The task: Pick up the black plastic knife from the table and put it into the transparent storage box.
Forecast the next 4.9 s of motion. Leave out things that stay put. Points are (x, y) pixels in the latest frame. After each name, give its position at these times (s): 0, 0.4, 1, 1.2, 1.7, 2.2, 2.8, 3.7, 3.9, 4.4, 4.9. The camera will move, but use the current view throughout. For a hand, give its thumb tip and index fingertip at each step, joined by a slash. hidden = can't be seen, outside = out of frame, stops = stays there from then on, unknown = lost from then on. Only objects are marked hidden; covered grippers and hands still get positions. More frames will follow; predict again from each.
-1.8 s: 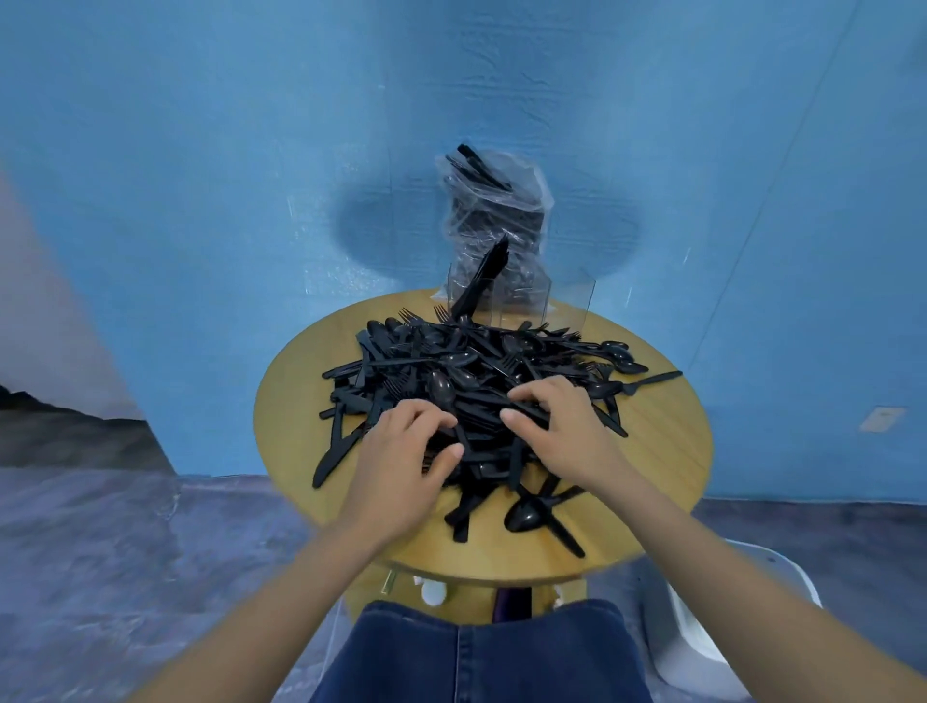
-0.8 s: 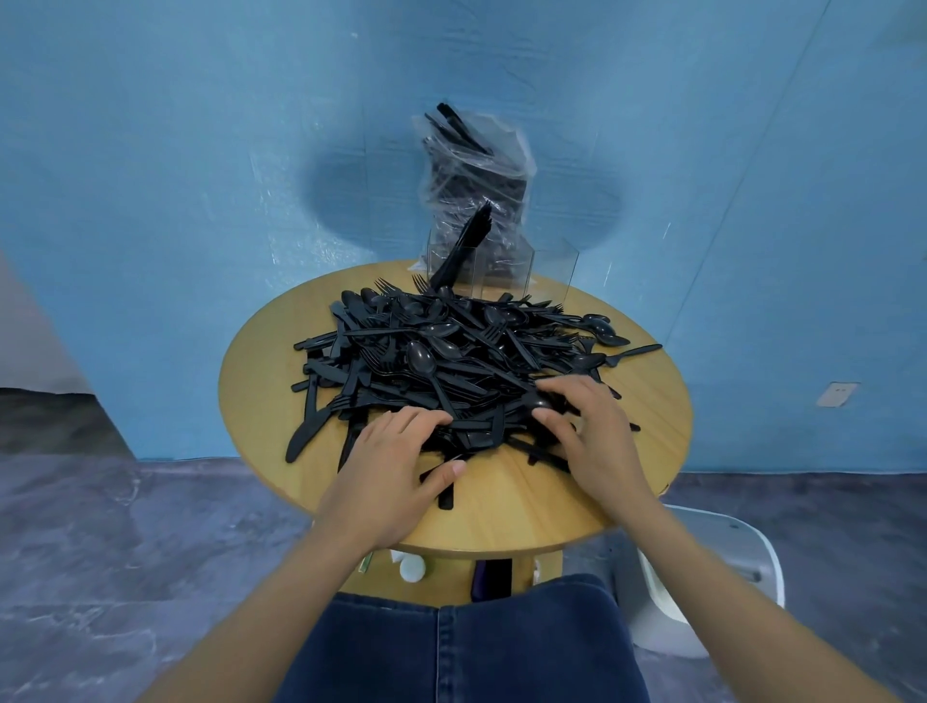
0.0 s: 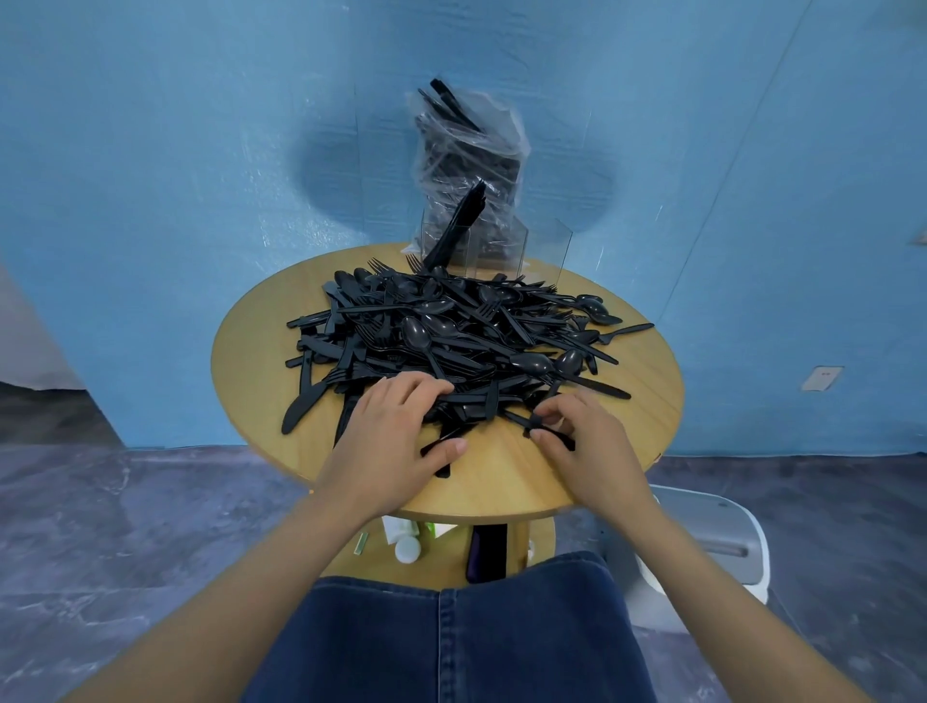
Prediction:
black plastic knife: hidden hidden (494, 349) (506, 347) (497, 354) (464, 352) (458, 335) (417, 351) (418, 342) (427, 342) (416, 335)
black plastic knife: hidden (452, 443) (452, 443) (452, 443) (452, 443) (452, 443) (452, 443) (462, 469) (471, 481) (451, 487) (542, 368)
left hand: (466, 433)/(455, 377) (481, 392)/(488, 358) (472, 347)/(474, 323) (478, 343)/(477, 336) (466, 348)/(467, 343) (428, 346)/(438, 340) (426, 360)/(435, 361) (395, 380)/(408, 381) (395, 374)/(410, 375) (399, 379)/(416, 385) (404, 358)/(436, 376)
right hand: (530, 429)/(531, 413) (541, 380)/(535, 382) (604, 329)/(603, 332) (625, 315)/(623, 314) (554, 343)/(547, 321) (526, 365)/(520, 340) (506, 352)/(502, 345) (462, 529)/(451, 495) (458, 510)/(452, 489) (443, 475)/(433, 459) (519, 355)/(514, 348)

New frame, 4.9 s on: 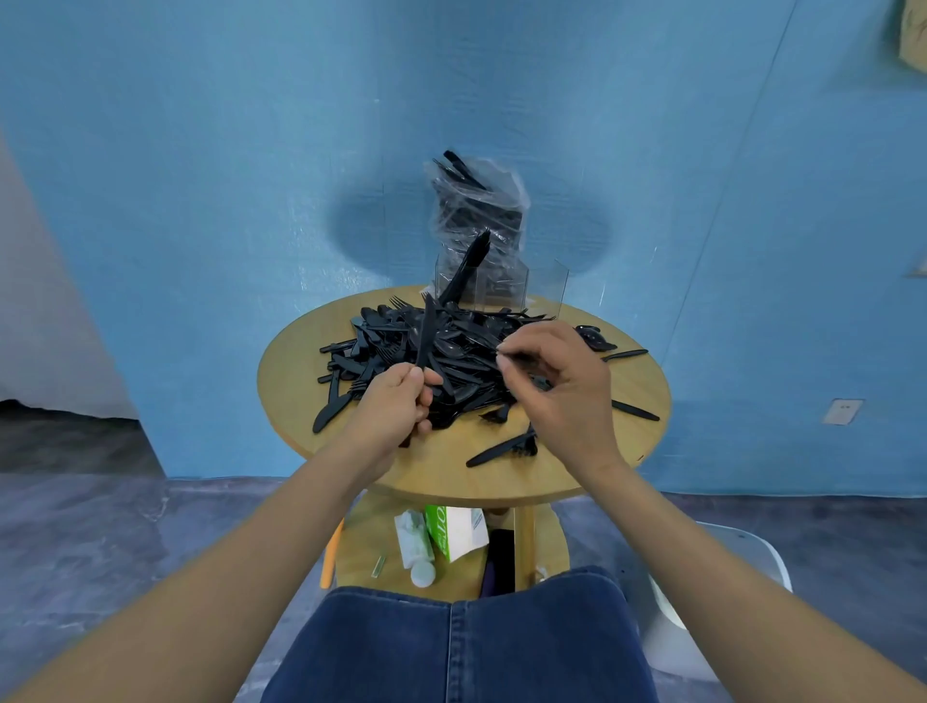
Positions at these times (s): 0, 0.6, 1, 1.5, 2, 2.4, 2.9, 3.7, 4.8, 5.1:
black plastic knife: (424, 348) (439, 332) (433, 342) (443, 368) (474, 375) (449, 363) (454, 350) (357, 335) (348, 339) (348, 339)
black plastic knife: (519, 362) (444, 382) (454, 358) (459, 365) (468, 377) hidden hidden hidden hidden hidden
black plastic fork: (528, 407) (528, 407) (528, 407) (528, 407) (528, 407) (528, 407) (501, 408) hidden hidden hidden
black plastic spoon: (503, 448) (503, 448) (503, 448) (503, 448) (503, 448) (503, 448) (490, 416) hidden hidden hidden
left hand: (415, 367)/(441, 381) (440, 344)/(459, 360) (434, 351)/(461, 365) (449, 371)/(478, 372) (478, 360)/(505, 373) (436, 389)/(455, 385) (446, 376)/(468, 366) (351, 355)/(371, 357) (345, 358)/(361, 376) (345, 357)/(362, 369)
right hand: (503, 357)/(499, 350) (479, 373)/(451, 361) (465, 334)/(460, 329) (468, 332)/(465, 323) (481, 334)/(483, 320) (544, 407)/(547, 392) (532, 403)/(526, 375) (440, 373)/(430, 370) (488, 367)/(476, 357) (496, 393)/(488, 377)

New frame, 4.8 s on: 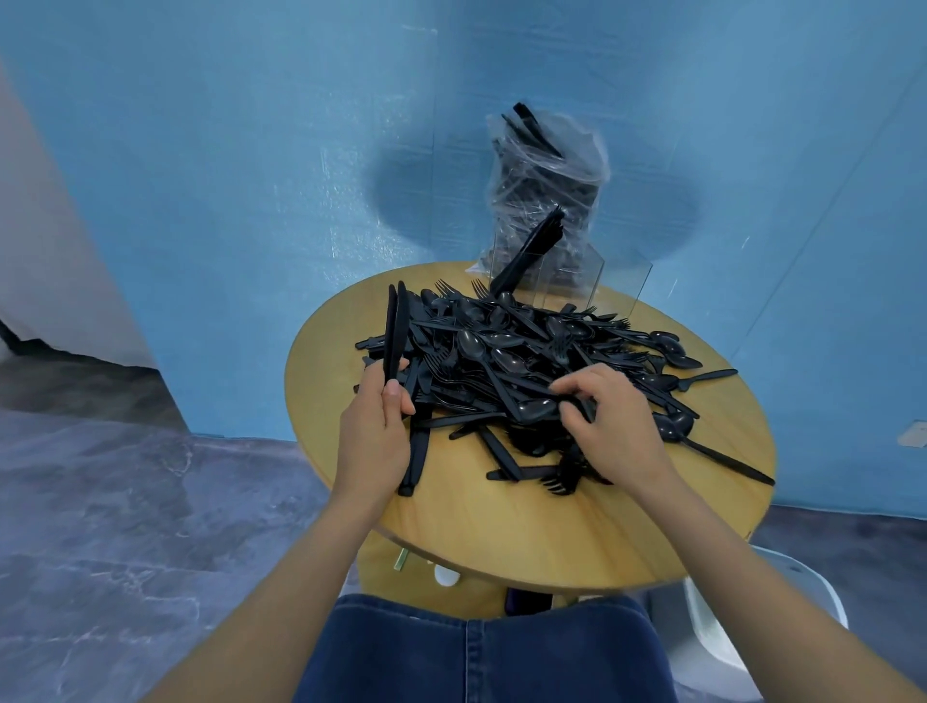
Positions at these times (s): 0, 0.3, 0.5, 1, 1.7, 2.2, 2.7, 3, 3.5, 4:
black plastic knife: (394, 352) (393, 352) (395, 351) (352, 317) (352, 318) (353, 318) (369, 303) (439, 258) (476, 258) (494, 241)
pair of black plastic knives: hidden hidden hidden hidden hidden (393, 377) (508, 280) (561, 245) (498, 306) (514, 307)
left hand: (389, 377)/(406, 397) (389, 376)/(409, 390) (391, 375)/(412, 381) (351, 338)/(374, 331) (351, 339)/(369, 327) (352, 340)/(370, 338) (366, 323)/(387, 312) (428, 281)/(454, 277) (493, 272)/(490, 287) (506, 262)/(516, 265)
right hand: (561, 398)/(547, 382) (567, 429)/(555, 403) (560, 410)/(546, 401) (436, 388)/(445, 340) (493, 340)/(473, 331) (398, 369)/(378, 361) (511, 264)/(511, 255) (569, 218)/(569, 221) (499, 294)/(488, 286) (522, 227)/(525, 217)

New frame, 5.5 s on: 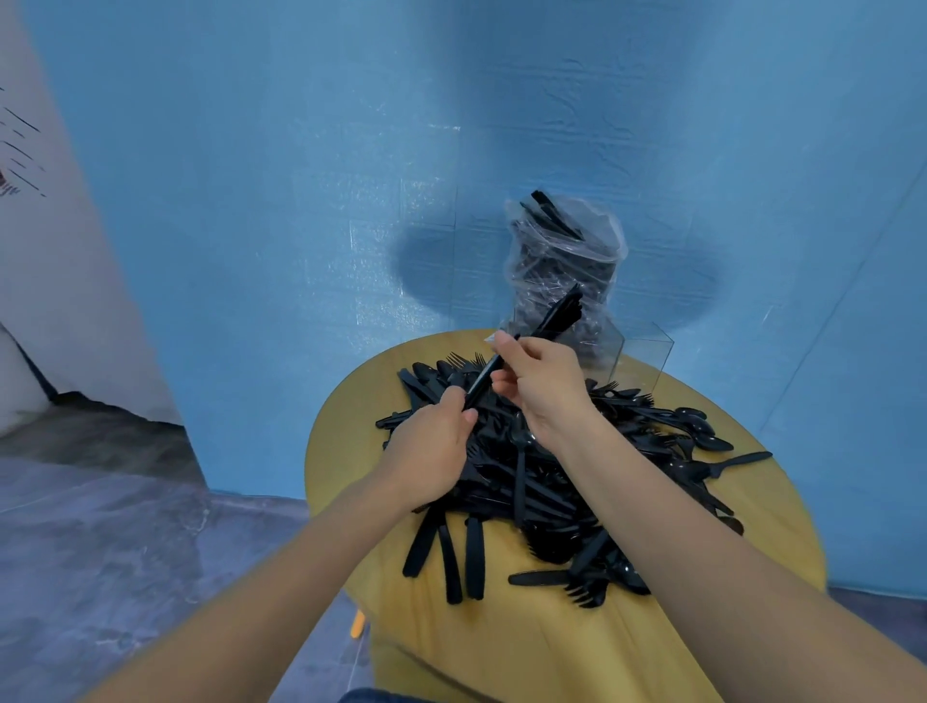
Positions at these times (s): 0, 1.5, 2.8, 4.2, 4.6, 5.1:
black plastic knife: (482, 381) (351, 430) (364, 433) (327, 428) (349, 425) (339, 437)
black plastic knife: hidden (392, 509) (392, 509) (371, 467) (358, 461) (343, 491)
left hand: (473, 407)/(462, 424) (354, 439)/(375, 453) (365, 440)/(383, 456) (327, 440)/(352, 443) (348, 430)/(373, 430) (336, 440)/(366, 442)
right hand: (498, 332)/(487, 353) (410, 504)/(437, 488) (443, 509)/(458, 520) (421, 482)/(420, 483) (373, 477)/(371, 484) (396, 501)/(422, 508)

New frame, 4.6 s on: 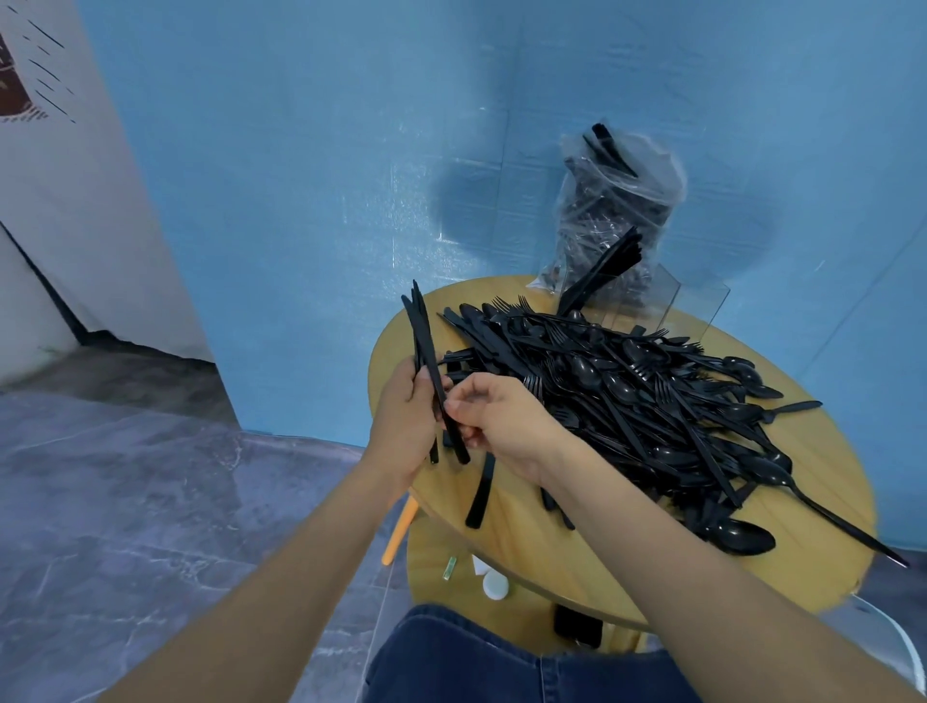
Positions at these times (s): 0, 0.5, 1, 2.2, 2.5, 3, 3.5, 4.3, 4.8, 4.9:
black plastic knife: (423, 355) (413, 367) (419, 392) (408, 366) (386, 382) (394, 380) (463, 338) (657, 201) (611, 251) (609, 251)
black plastic knife: (437, 388) (423, 417) hidden hidden hidden hidden hidden hidden hidden hidden
black plastic knife: hidden hidden (506, 467) (418, 402) hidden hidden hidden hidden hidden hidden
black plastic knife: (448, 419) (448, 419) (448, 419) (448, 419) (451, 404) (458, 387) (486, 375) hidden hidden hidden
left hand: (421, 361)/(448, 361) (411, 370)/(439, 373) (416, 398)/(437, 404) (408, 365)/(428, 366) (385, 372)/(403, 376) (396, 373)/(414, 377) (462, 330)/(484, 332) (640, 213)/(645, 211) (579, 263)/(579, 255) (579, 264)/(580, 255)
right hand: (447, 406)/(448, 411) (468, 430)/(492, 438) (517, 464)/(520, 464) (441, 394)/(417, 392) (441, 403)/(458, 388) (481, 425)/(495, 430) (483, 389)/(483, 393) (652, 187)/(661, 199) (627, 217)/(638, 229) (626, 222)/(647, 200)

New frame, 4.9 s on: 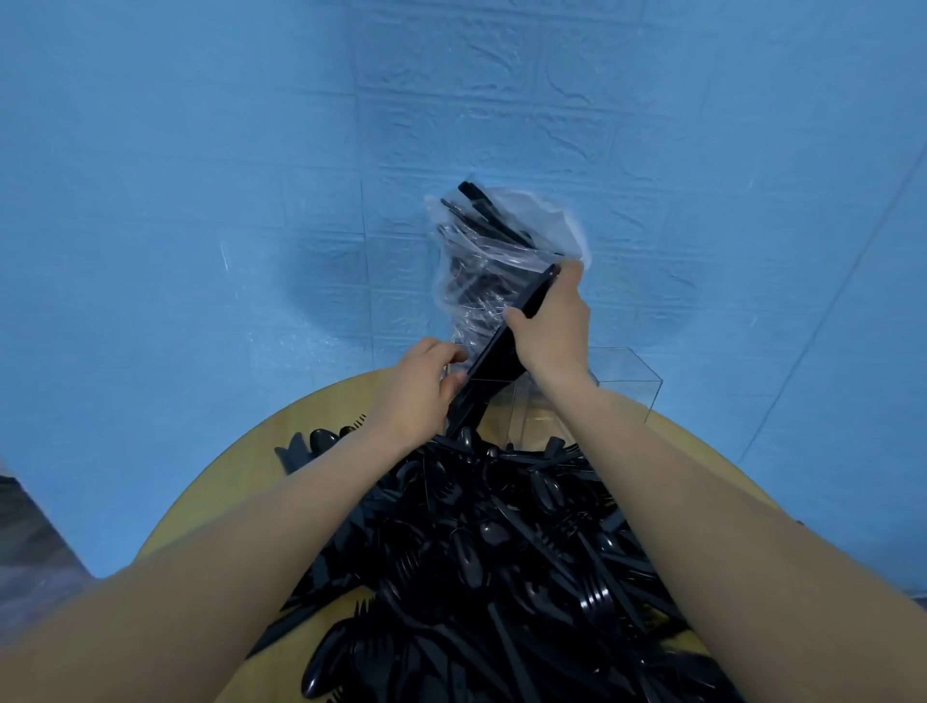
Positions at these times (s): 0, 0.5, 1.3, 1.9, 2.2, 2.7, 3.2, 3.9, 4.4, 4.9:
black plastic knife: (500, 344) (478, 383) hidden hidden hidden hidden hidden hidden hidden hidden
bunch of black plastic knives: hidden hidden (293, 596) (295, 616) (275, 617) (160, 619) (325, 558) (284, 585) (301, 603) (315, 596)
left hand: (461, 366)/(464, 350) (429, 380)/(432, 361) (286, 608)/(285, 547) (248, 622)/(243, 595) (198, 637)/(206, 631) (70, 657)/(100, 698) (263, 636)/(291, 679) (268, 602)/(322, 615) (284, 644)/(319, 621) (285, 627)/(326, 610)
right hand: (515, 304)/(539, 274) (499, 294)/(494, 289) (355, 574)/(329, 518) (371, 560)/(355, 519) (373, 560)/(361, 521) (378, 554)/(374, 516) (344, 513)/(342, 519) (298, 530)/(293, 530) (308, 525)/(317, 535) (334, 522)/(339, 542)

